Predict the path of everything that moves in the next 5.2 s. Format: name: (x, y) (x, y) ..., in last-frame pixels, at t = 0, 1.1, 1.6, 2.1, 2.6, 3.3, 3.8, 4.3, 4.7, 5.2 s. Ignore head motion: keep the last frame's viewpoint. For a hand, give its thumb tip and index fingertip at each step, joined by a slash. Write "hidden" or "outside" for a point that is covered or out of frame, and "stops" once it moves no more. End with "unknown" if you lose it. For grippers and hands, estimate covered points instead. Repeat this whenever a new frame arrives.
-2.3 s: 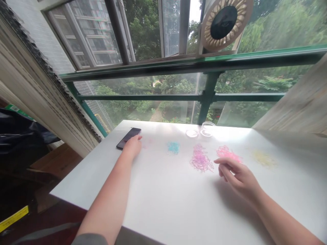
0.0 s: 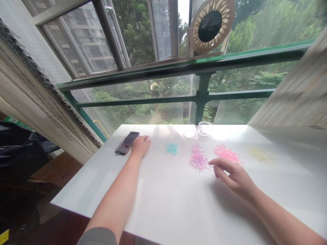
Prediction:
small pink rubber band: (148, 139) (147, 137) (207, 163) (205, 170) (206, 172) (209, 175) (206, 167) (204, 172) (205, 177) (205, 175)
left hand: (149, 141)/(148, 138) (148, 137)/(149, 136) (207, 165)/(207, 165) (205, 173)/(200, 171) (204, 173)/(205, 174) (203, 175)/(203, 178) (195, 164)/(194, 166) (203, 174)/(202, 174) (205, 179)/(204, 180) (202, 178)/(202, 179)
right hand: (216, 169)/(210, 168) (211, 175)/(208, 176) (211, 172)/(207, 166) (210, 175)/(206, 174) (210, 176)/(210, 179) (211, 175)/(216, 177) (217, 170)/(222, 171) (209, 175)/(208, 174) (209, 178)/(209, 180) (211, 177)/(211, 179)

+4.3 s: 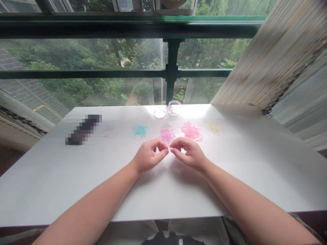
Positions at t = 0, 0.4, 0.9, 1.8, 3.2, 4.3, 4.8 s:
small pink rubber band: (169, 149) (170, 153) (170, 152) (169, 149) (196, 129) (194, 127) (193, 129)
right hand: (173, 151)/(172, 151) (173, 153)/(173, 155) (175, 152)/(174, 154) (174, 148)/(173, 151) (198, 130)/(194, 130) (200, 130)/(193, 126) (196, 129)/(192, 129)

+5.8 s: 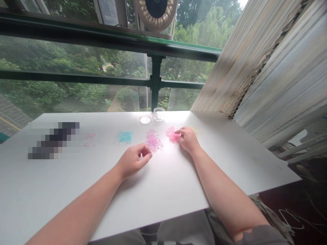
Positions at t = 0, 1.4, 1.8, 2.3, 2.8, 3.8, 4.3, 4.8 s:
small pink rubber band: hidden hidden hidden hidden hidden (93, 149) (98, 147) (132, 139)
left hand: (150, 155)/(149, 157) (150, 156)/(149, 158) (150, 156)/(149, 158) (138, 146)/(138, 148) (84, 149)/(89, 145) (91, 149)/(92, 151) (97, 147)/(97, 150) (132, 138)/(132, 140)
right hand: (182, 136)/(174, 135) (180, 140)/(178, 122) (183, 134)/(182, 121) (167, 143)/(170, 148) (164, 149)/(169, 155) (162, 150)/(165, 156) (162, 151)/(166, 157) (158, 156)/(159, 158)

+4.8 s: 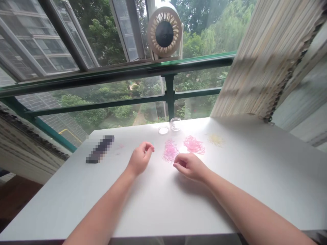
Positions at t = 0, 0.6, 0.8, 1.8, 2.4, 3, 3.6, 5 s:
small pink rubber band: (153, 149) (173, 158) (173, 158) (174, 159) (174, 158) (174, 159) (175, 159) (198, 140)
left hand: (152, 148)/(152, 149) (172, 156)/(172, 158) (172, 157)/(172, 158) (171, 160)/(173, 158) (170, 159)/(170, 159) (171, 160)/(171, 161) (171, 160)/(171, 161) (165, 155)/(165, 156)
right hand: (177, 166)/(178, 168) (176, 162)/(176, 161) (177, 162)/(177, 162) (179, 161)/(178, 163) (180, 160)/(180, 162) (180, 161)/(179, 162) (180, 161)/(179, 163) (198, 140)/(200, 146)

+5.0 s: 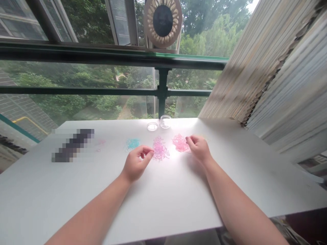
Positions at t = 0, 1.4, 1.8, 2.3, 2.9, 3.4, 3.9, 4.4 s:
small pink rubber band: hidden (98, 153) (154, 154) (162, 161) stops
left hand: (153, 153)/(153, 155) (99, 153)/(100, 155) (152, 155)/(152, 158) (160, 162)/(159, 165) stops
right hand: (187, 140)/(188, 146) (172, 155)/(175, 159) (167, 162)/(166, 157) (166, 165)/(165, 164) (167, 164)/(168, 165) stops

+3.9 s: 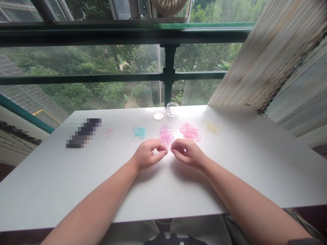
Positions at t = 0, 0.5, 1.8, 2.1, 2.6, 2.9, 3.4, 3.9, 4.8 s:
small pink rubber band: (169, 150) (169, 151) (167, 150) (156, 142) (147, 133) (142, 132) (105, 127) (109, 131) hidden
left hand: (166, 152)/(167, 153) (166, 152)/(166, 152) (161, 152)/(164, 152) (153, 143)/(156, 144) (144, 135)/(146, 136) (140, 132)/(142, 133) (102, 127)/(106, 127) (109, 135)/(110, 133) (108, 141)/(107, 143)
right hand: (175, 153)/(174, 153) (175, 153)/(175, 154) (175, 151)/(174, 152) (177, 146)/(175, 147) (174, 142)/(172, 144) (176, 143)/(171, 143) (180, 147)/(177, 149) stops

